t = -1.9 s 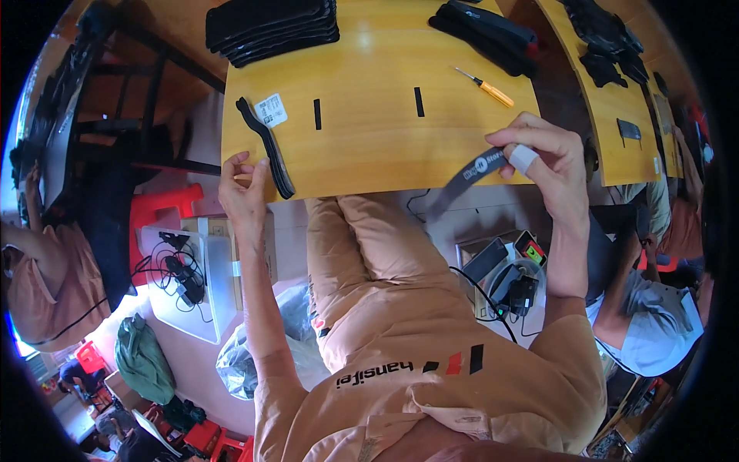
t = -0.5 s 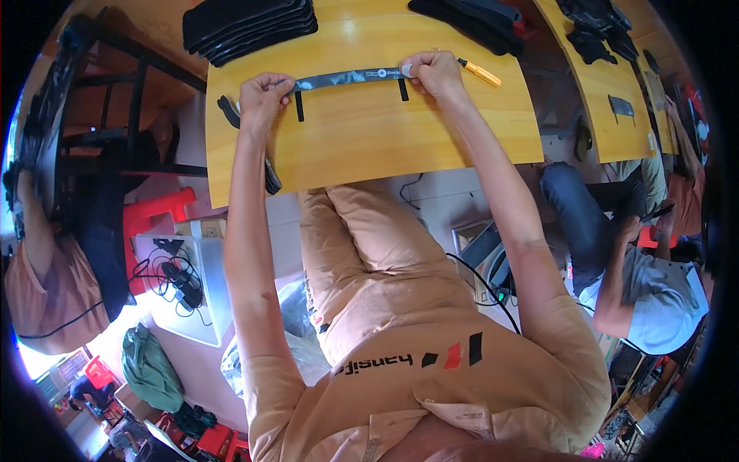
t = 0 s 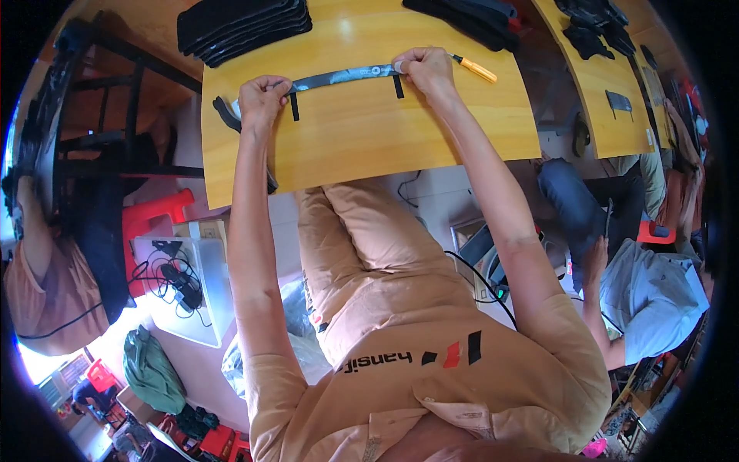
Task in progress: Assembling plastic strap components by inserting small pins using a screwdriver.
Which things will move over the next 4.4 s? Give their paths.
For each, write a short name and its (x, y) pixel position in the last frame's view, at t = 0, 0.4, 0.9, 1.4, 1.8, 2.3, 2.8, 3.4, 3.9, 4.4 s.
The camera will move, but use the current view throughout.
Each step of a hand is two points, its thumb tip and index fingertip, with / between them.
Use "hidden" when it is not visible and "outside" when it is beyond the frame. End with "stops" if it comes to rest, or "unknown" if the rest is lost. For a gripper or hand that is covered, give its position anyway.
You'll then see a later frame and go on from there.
bundle of dark straps: (232, 121) (232, 121) (232, 121) (232, 121) (232, 121) (232, 121) (237, 170) (276, 211) (259, 226) (257, 229)
orange-handled screwdriver: (469, 65) (469, 65) (469, 65) (469, 65) (469, 65) (465, 61) (489, 78) (354, 238) (345, 256) (350, 261)
left hand: (289, 84)/(288, 83) (291, 85)/(289, 83) (291, 85)/(286, 80) (288, 87)/(282, 89) (281, 91)/(278, 93) (235, 120)/(226, 130) (239, 173)/(247, 176) (285, 228)/(296, 213) (277, 249)/(285, 229) (277, 252)/(281, 229)
right hand: (398, 66)/(396, 63) (399, 65)/(396, 62) (399, 66)/(397, 63) (402, 67)/(399, 63) (402, 66)/(399, 63) (484, 71)/(481, 57) (487, 97)/(483, 84) (327, 261)/(305, 234) (350, 262)/(336, 250) (363, 268)/(322, 252)

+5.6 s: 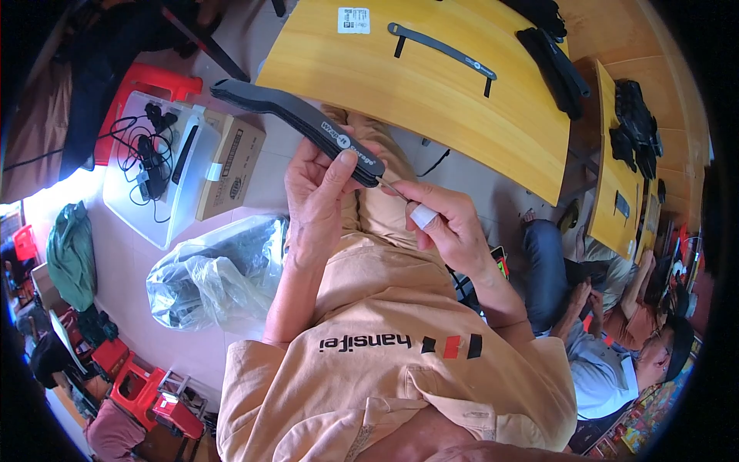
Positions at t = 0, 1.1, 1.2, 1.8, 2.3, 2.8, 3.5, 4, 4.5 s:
bundle of dark straps: (305, 119) (288, 129) (288, 128) (314, 113) (322, 124) (335, 124) (348, 128) (390, 173) (408, 234)
orange-handled screwdriver: (405, 199) (406, 188) (406, 191) (401, 193) (399, 191) (405, 195) (430, 191) (419, 224) (522, 152)
left hand: (345, 149)/(346, 128) (357, 158)/(345, 140) (357, 158)/(346, 138) (357, 152)/(356, 145) (370, 170)/(371, 165) (371, 165)/(374, 165) (368, 178)/(373, 179) (387, 235)/(394, 228) (348, 287)/(348, 288)
right hand: (415, 208)/(392, 183) (412, 209)/(383, 159) (409, 211)/(381, 162) (408, 201)/(383, 158) (403, 198)/(382, 160) (408, 194)/(389, 160) (411, 188)/(409, 167) (403, 241)/(406, 241) (522, 153)/(514, 165)

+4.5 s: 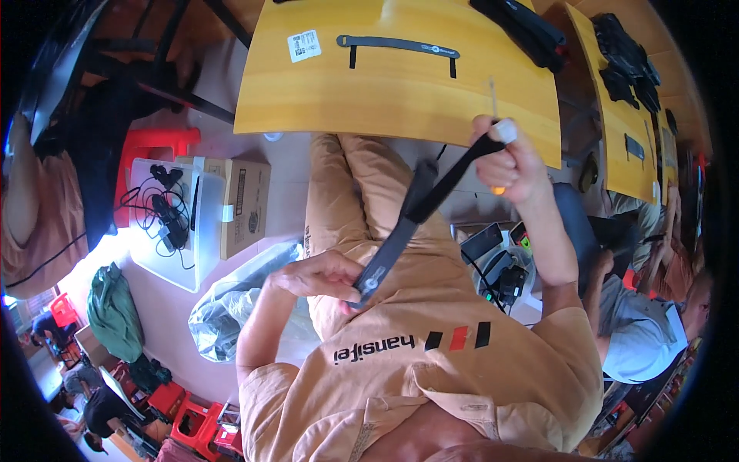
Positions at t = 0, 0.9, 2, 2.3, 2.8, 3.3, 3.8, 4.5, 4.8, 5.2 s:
bundle of dark straps: (398, 237) (269, 93) (293, 60) stops
orange-handled screwdriver: (495, 127) (608, 178) (517, 221) (497, 165) (498, 160) (498, 141) (503, 87) (482, 67) stops
gray strap with white logo: (453, 176) (537, 175) (473, 227) (431, 162) (430, 174) (425, 142) (408, 77) (401, 56) stops
left hand: (355, 296)/(358, 297) (273, 144)/(278, 134) (449, 235)/(466, 212) (412, 174)/(428, 149) (422, 173)/(424, 157) (407, 139)/(402, 137) (346, 72)/(346, 70) (335, 48)/(335, 49) stops
right hand: (492, 129)/(489, 143) (601, 198)/(600, 200) (507, 236)/(511, 224) (492, 161)/(477, 162) (481, 173)/(479, 171) (480, 143)/(475, 141) (483, 90)/(482, 90) (463, 70)/(461, 67) stops

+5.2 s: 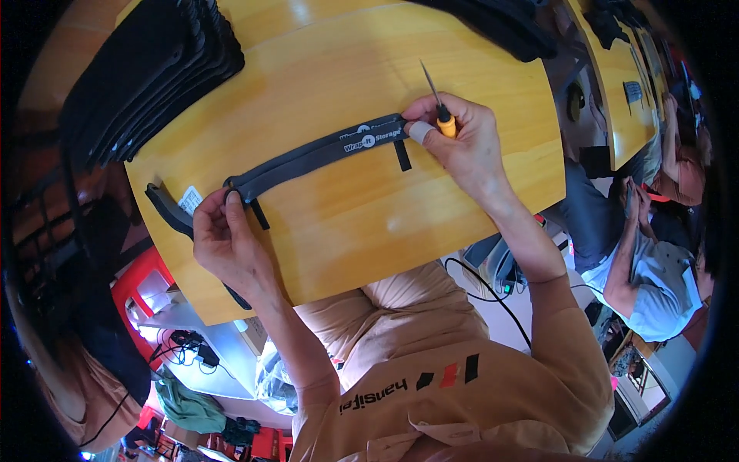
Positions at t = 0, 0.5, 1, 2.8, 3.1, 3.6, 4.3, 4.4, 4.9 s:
orange-handled screwdriver: (443, 113) (439, 116) (439, 116) (418, 95) (461, 94) (478, 113) (416, 131) (410, 135) (403, 132)
gray strap with white logo: (318, 157) (319, 155) (320, 154) (314, 149) stops
left hand: (231, 194)/(228, 192) (226, 195)/(226, 190) (228, 192)/(227, 188) (230, 178)/(226, 180) (225, 181)/(218, 179) (387, 176)/(351, 127) (392, 174)/(349, 125) (392, 173)/(347, 124) (309, 185)/(248, 158)
right hand: (412, 127)/(409, 118) (411, 127)/(415, 117) (411, 126)/(416, 118) (406, 109)/(409, 100) (443, 106)/(442, 102) (479, 122)/(487, 120) (418, 134)/(404, 115) (411, 137)/(394, 118) (413, 136)/(397, 117)

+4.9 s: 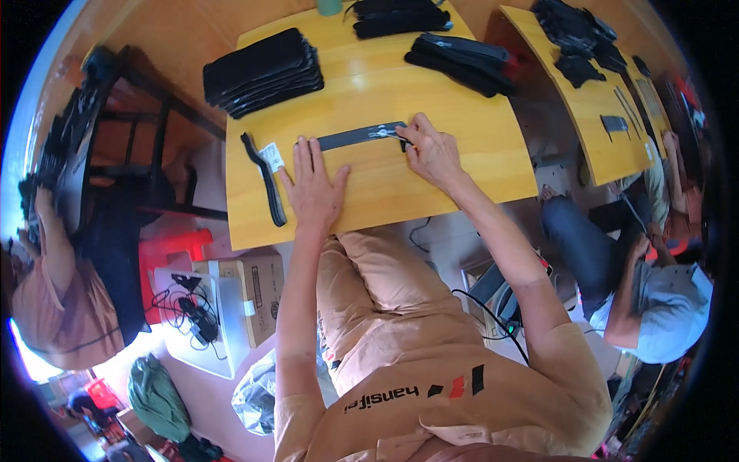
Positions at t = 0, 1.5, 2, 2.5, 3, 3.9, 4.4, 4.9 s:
bundle of dark straps: (267, 178) (279, 261) (297, 256) (281, 263) (276, 259) (274, 258) (275, 251) (279, 252)
orange-handled screwdriver: (408, 141) (394, 254) (377, 270) (373, 283) (379, 279) (392, 277) stops
gray strap with white logo: (350, 137) (324, 163) stops
left hand: (345, 167)/(313, 141) (279, 270)/(297, 246) (315, 271)/(326, 251) (306, 271)/(313, 255) (313, 267)/(314, 254) (331, 264)/(321, 251) (341, 265)/(330, 254) (345, 264)/(332, 255)
right hand: (414, 144)/(404, 131) (373, 253)/(359, 244) (353, 283)/(340, 270) (382, 283)/(346, 266) (392, 275)/(355, 264) (391, 274)/(362, 257) stops

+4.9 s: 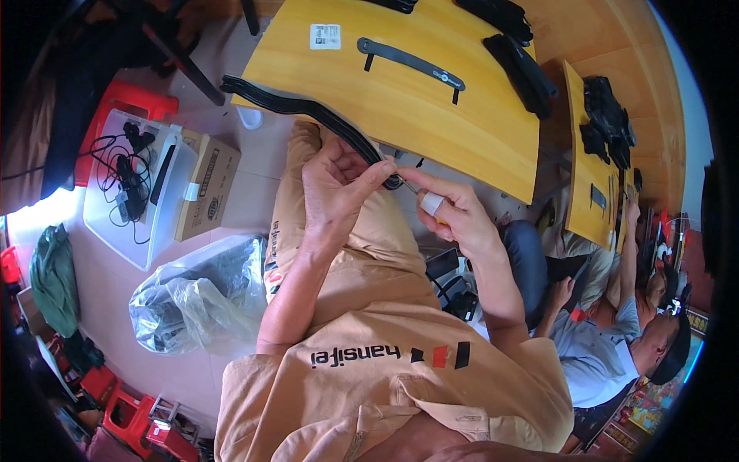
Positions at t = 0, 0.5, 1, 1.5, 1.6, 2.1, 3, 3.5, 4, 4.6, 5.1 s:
bundle of dark straps: (320, 114) (318, 113) (323, 114) (321, 116) (320, 115) (335, 112) (332, 117) (328, 116) (327, 114) (321, 113) (327, 111)
orange-handled screwdriver: (421, 198) (417, 196) (415, 195) (408, 190) (408, 191) (415, 194) (411, 202) (406, 198) (409, 199) (401, 191) (404, 195)
left hand: (391, 161)/(374, 148) (389, 162)/(374, 144) (389, 171)/(378, 151) (383, 166)/(378, 145) (383, 166)/(377, 146) (388, 172)/(387, 149) (378, 174)/(383, 153) (377, 173)/(383, 153) (381, 174)/(385, 153) (374, 166)/(378, 150) (376, 169)/(379, 151)
right hand: (424, 198)/(401, 168) (418, 200)/(396, 171) (416, 197)/(397, 167) (413, 195)/(393, 162) (417, 198)/(394, 164) (430, 209)/(400, 167) (423, 206)/(394, 169) (421, 216)/(391, 174) (421, 207)/(399, 165) (414, 208)/(388, 165) (420, 210)/(390, 164)

